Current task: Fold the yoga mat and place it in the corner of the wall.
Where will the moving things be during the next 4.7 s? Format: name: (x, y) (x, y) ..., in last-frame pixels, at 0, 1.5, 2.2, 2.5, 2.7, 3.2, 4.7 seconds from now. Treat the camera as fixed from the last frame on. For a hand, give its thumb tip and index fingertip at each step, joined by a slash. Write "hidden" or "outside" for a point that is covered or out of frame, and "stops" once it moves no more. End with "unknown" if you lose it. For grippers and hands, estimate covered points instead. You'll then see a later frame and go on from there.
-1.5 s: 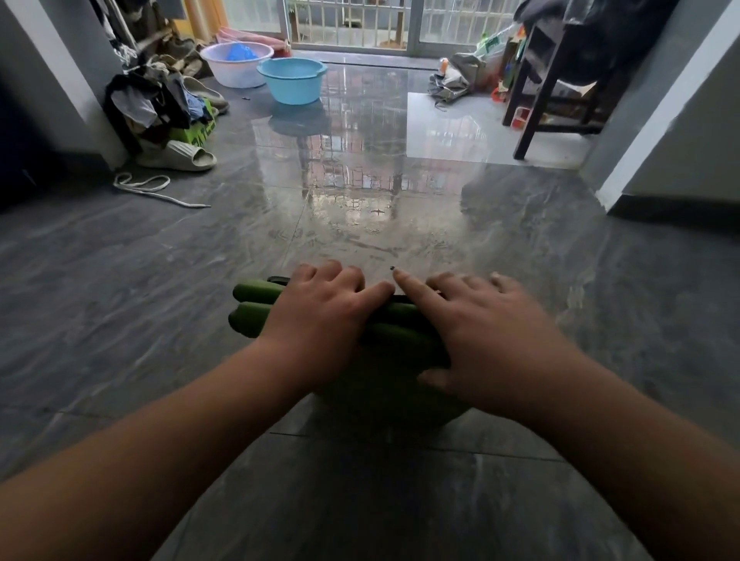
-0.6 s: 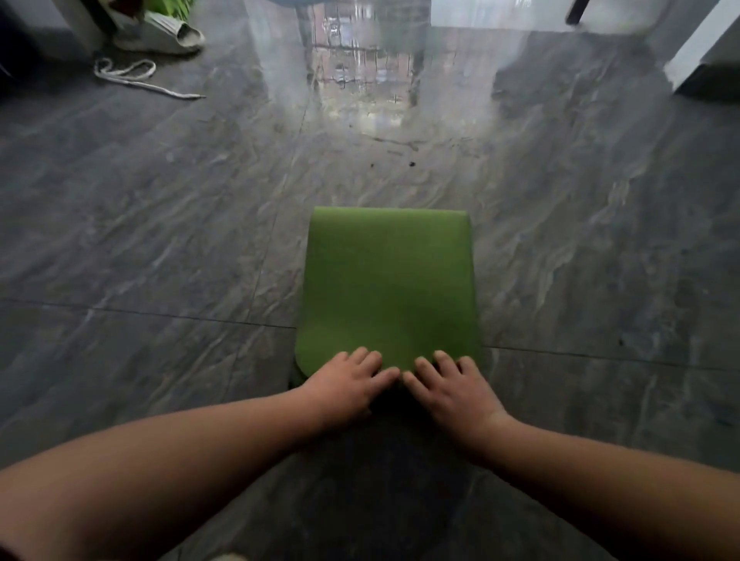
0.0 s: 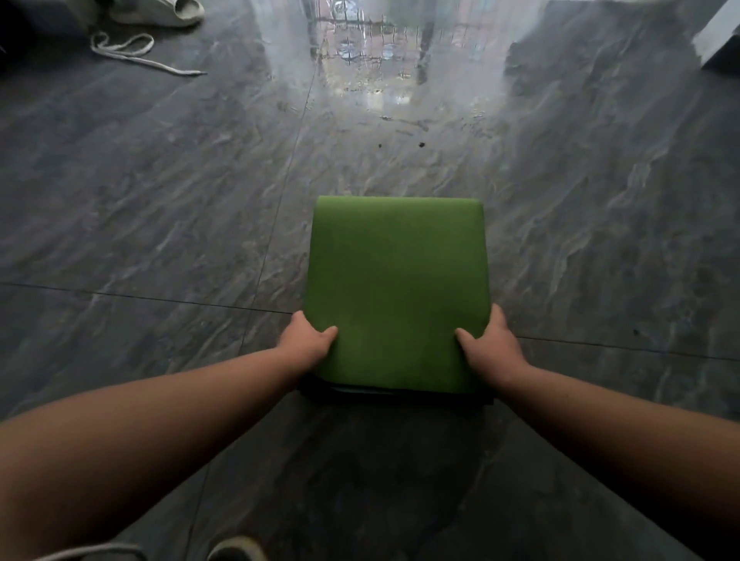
left hand: (336, 325)/(308, 318) (374, 246)/(356, 213) (367, 340)/(365, 299) (337, 303)/(303, 276) (337, 303)/(320, 298) (337, 311)/(312, 308) unknown
right hand: (458, 328)/(489, 305) (432, 259)/(450, 214) (432, 340)/(442, 297) (448, 323)/(485, 279) (451, 302)/(485, 287) (461, 309)/(482, 295) unknown

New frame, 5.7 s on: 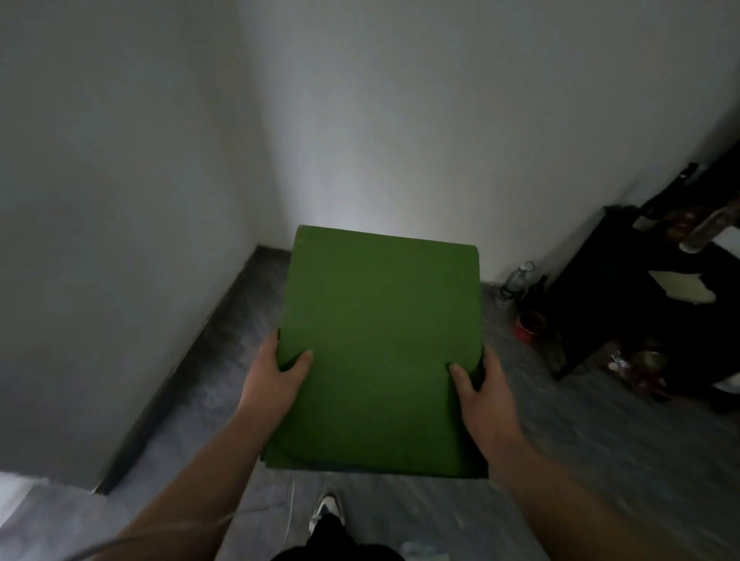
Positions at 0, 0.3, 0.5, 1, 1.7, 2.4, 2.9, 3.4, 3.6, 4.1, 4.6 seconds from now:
green yoga mat: (382, 349) (405, 288) (432, 271) (464, 258) (430, 315) (431, 325) (431, 326) (432, 317) (431, 319) (428, 324) (428, 324)
left hand: (309, 350)/(289, 327) (355, 255)/(344, 241) (393, 230)/(383, 220) (450, 217)/(438, 210) (416, 294)/(409, 288) (415, 303)/(404, 300) (428, 293)/(426, 283) (426, 311)/(426, 302) (424, 322)/(424, 313) (424, 317)/(422, 310) (414, 237)/(408, 237)
right hand: (453, 364)/(474, 341) (465, 278)/(487, 267) (488, 253)/(509, 248) (511, 229)/(522, 229) (454, 299)/(462, 301) (453, 314)/(464, 311) (439, 298)/(445, 288) (445, 316)/(450, 307) (444, 323)/(449, 315) (445, 318)/(448, 309) (449, 239)/(448, 231)

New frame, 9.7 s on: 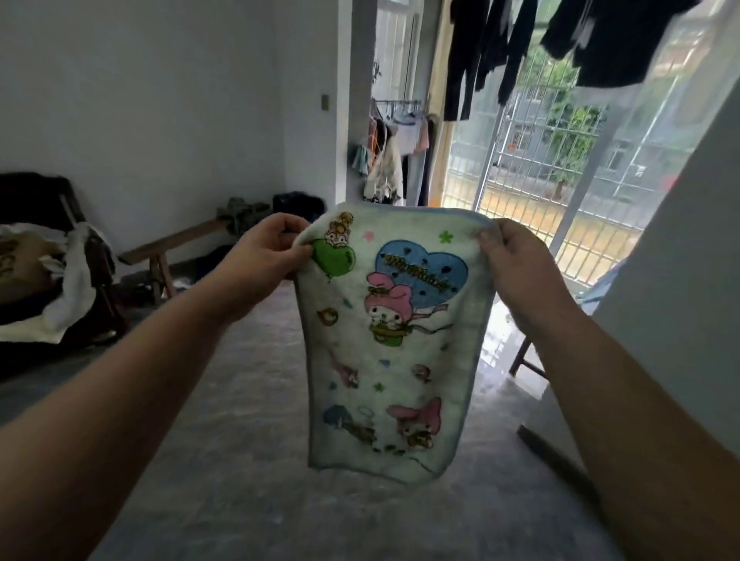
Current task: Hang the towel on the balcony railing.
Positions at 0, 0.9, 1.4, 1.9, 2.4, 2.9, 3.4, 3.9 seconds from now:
cartoon-print towel: (391, 341) (400, 204) (435, 180) (446, 164) (488, 163) (515, 154) (526, 150) (538, 148)
left hand: (311, 248)/(313, 236) (375, 135)/(374, 137) (414, 135)/(414, 136) (432, 126)/(432, 127) (478, 128)/(478, 126) (504, 127)/(504, 124) (520, 122)/(520, 122) (530, 124)/(529, 125)
right hand: (483, 222)/(469, 234) (449, 141)/(447, 146) (469, 133)/(468, 139) (472, 127)/(472, 132) (516, 132)/(513, 136) (542, 129)/(539, 131) (551, 124)/(549, 127) (561, 127)/(559, 129)

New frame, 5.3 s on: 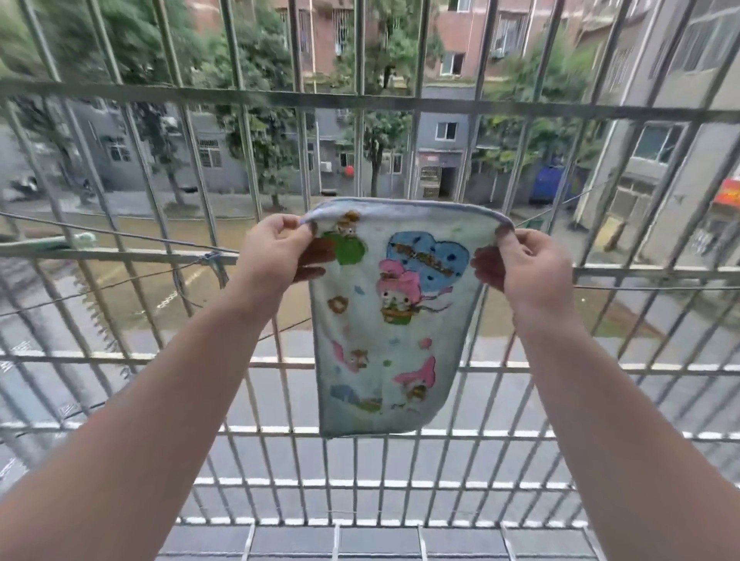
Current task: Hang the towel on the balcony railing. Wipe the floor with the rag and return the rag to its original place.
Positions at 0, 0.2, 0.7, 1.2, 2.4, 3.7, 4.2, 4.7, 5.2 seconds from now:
cartoon-print towel: (393, 315) (416, 271) (413, 266) (397, 284) (400, 316) hidden hidden hidden hidden
left hand: (311, 224)/(312, 228) (333, 183)/(333, 191) (364, 210)/(367, 189) (365, 263)/(362, 203) (370, 281)/(369, 285) outside unknown
right hand: (503, 227)/(492, 243) (519, 189)/(509, 193) (474, 238)/(475, 202) (444, 278)/(451, 221) (447, 285)/(444, 292) outside unknown

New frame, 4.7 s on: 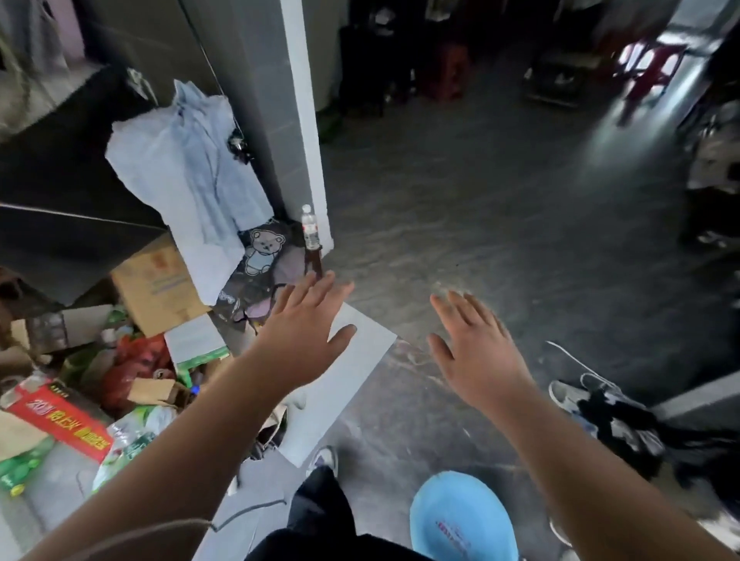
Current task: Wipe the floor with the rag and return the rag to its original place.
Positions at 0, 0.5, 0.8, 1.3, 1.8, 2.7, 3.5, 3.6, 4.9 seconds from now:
left hand: (351, 323)/(348, 280) (362, 179)/(364, 161) (391, 149)/(391, 139) (410, 93)/(405, 92) (395, 62)/(392, 54) (402, 16)/(397, 9) outside outside (382, 31)/(380, 34)
right hand: (433, 333)/(439, 294) (406, 184)/(416, 162) (431, 151)/(441, 135) (438, 101)/(442, 91) (420, 58)/(424, 51) (422, 12)/(423, 7) outside outside (387, 31)/(389, 36)

